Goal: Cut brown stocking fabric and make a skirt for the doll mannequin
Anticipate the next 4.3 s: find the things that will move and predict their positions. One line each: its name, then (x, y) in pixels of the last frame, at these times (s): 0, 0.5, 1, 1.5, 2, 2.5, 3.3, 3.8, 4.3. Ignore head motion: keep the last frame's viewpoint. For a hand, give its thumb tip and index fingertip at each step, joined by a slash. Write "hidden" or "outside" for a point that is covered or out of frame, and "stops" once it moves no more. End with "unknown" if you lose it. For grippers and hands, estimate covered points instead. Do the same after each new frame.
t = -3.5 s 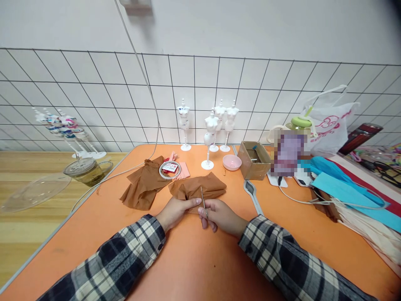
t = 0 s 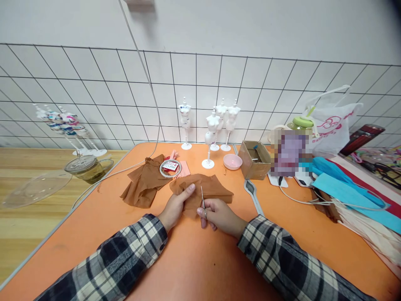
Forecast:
left hand: (195, 186)/(202, 186) (197, 188)/(199, 183) (199, 192)/(199, 187) (200, 193)/(198, 194) (200, 194)/(198, 194) (202, 196)/(200, 197) (203, 198)/(202, 202) stops
right hand: (196, 211)/(200, 218) (197, 208)/(202, 216) (196, 208)/(200, 217) (197, 208)/(198, 216) (196, 208)/(200, 216) (197, 207)/(199, 215) (197, 206)/(200, 215) (197, 206)/(200, 214) (199, 203)/(201, 214)

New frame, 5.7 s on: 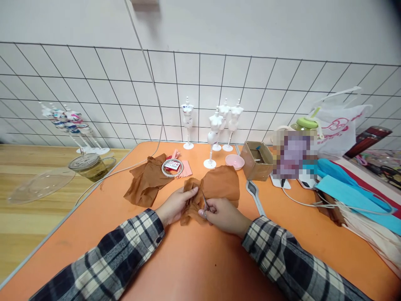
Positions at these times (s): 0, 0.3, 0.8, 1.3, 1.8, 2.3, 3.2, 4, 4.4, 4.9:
smaller brown stocking fabric piece: (193, 205) (190, 207) (191, 207) (191, 207) (191, 208) (192, 209) (190, 209) (186, 215) stops
left hand: (202, 191)/(203, 192) (204, 195)/(204, 200) (204, 191)/(202, 196) (205, 192)/(202, 200) (205, 193)/(202, 198) (206, 195)/(203, 199) (190, 180)/(184, 163) (201, 194)/(200, 193) (200, 191)/(198, 196) (203, 195)/(200, 197)

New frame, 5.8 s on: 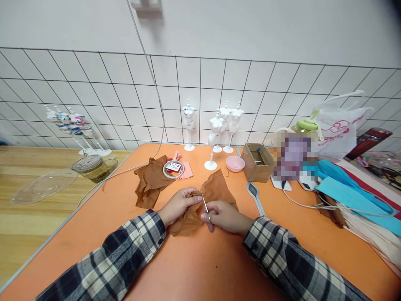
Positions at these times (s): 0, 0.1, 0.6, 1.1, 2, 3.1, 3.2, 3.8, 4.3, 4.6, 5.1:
brown stocking fabric: (217, 190) (217, 190) (218, 189) (218, 189) (221, 194) (222, 193) (222, 194) stops

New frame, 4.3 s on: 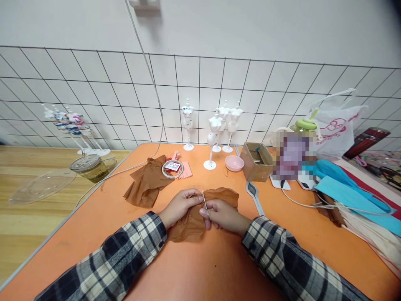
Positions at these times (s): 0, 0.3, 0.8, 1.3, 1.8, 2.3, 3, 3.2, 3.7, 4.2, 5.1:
small metal scissors: (206, 206) (206, 206) (206, 205) (221, 187) (223, 184) (206, 208) (183, 200) (185, 192) (171, 188) (176, 185) (169, 192)
smaller brown stocking fabric piece: (188, 223) (188, 223) (188, 223) (190, 213) (194, 205) (190, 210) (183, 204) (186, 200) (165, 194) (170, 197) (172, 199)
white tape roll: (172, 169) (172, 169) (172, 169) (172, 169) (172, 169) (172, 169) (165, 173) (155, 173) (150, 172) (147, 170) hidden
left hand: (206, 199)/(203, 202) (206, 199)/(203, 203) (206, 199)/(203, 202) (199, 189)/(195, 189) (193, 183)/(188, 183) (187, 182)/(182, 181) (171, 179)/(167, 181) (157, 167)/(158, 172) unknown
right hand: (198, 212)/(205, 218) (198, 213)/(205, 219) (197, 212)/(204, 217) (220, 182)/(212, 196) (217, 189)/(220, 189) (202, 221)/(200, 207) (182, 212)/(186, 204) (187, 196)/(186, 194) (165, 200)/(167, 188) (176, 195)/(181, 187) (170, 201)/(171, 191)

